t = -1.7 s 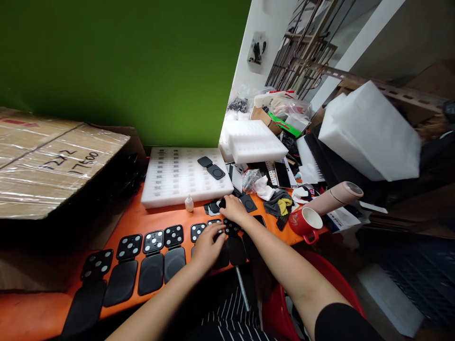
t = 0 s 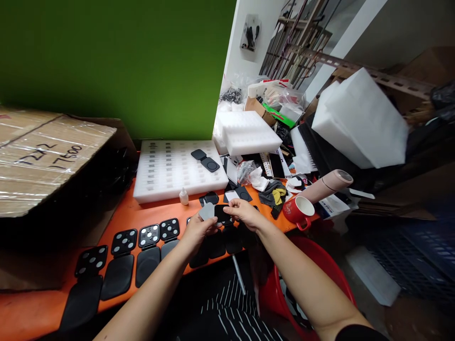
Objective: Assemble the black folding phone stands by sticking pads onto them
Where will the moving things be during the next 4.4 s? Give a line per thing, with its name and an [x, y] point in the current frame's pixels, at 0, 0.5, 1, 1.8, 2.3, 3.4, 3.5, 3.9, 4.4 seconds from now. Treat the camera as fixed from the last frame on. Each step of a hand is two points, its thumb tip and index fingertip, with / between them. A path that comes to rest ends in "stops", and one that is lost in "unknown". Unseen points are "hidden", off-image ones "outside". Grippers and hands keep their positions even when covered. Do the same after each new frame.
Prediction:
black square adhesive pad: [222, 213] [221, 214] [223, 216] [223, 212] [245, 208] [240, 213] stops
grey pad backing sheet: [207, 212] [205, 213] [205, 214] [204, 214] [236, 237] [243, 236] stops
left hand: [220, 217]/[215, 212] [217, 219]/[215, 214] [216, 220]/[215, 215] [217, 220]/[214, 215] [239, 243]/[241, 241] [243, 244]/[245, 227] stops
right hand: [222, 208]/[229, 210] [224, 209]/[230, 213] [226, 211]/[231, 215] [229, 207]/[234, 212] [250, 207]/[254, 209] [244, 213]/[247, 215] stops

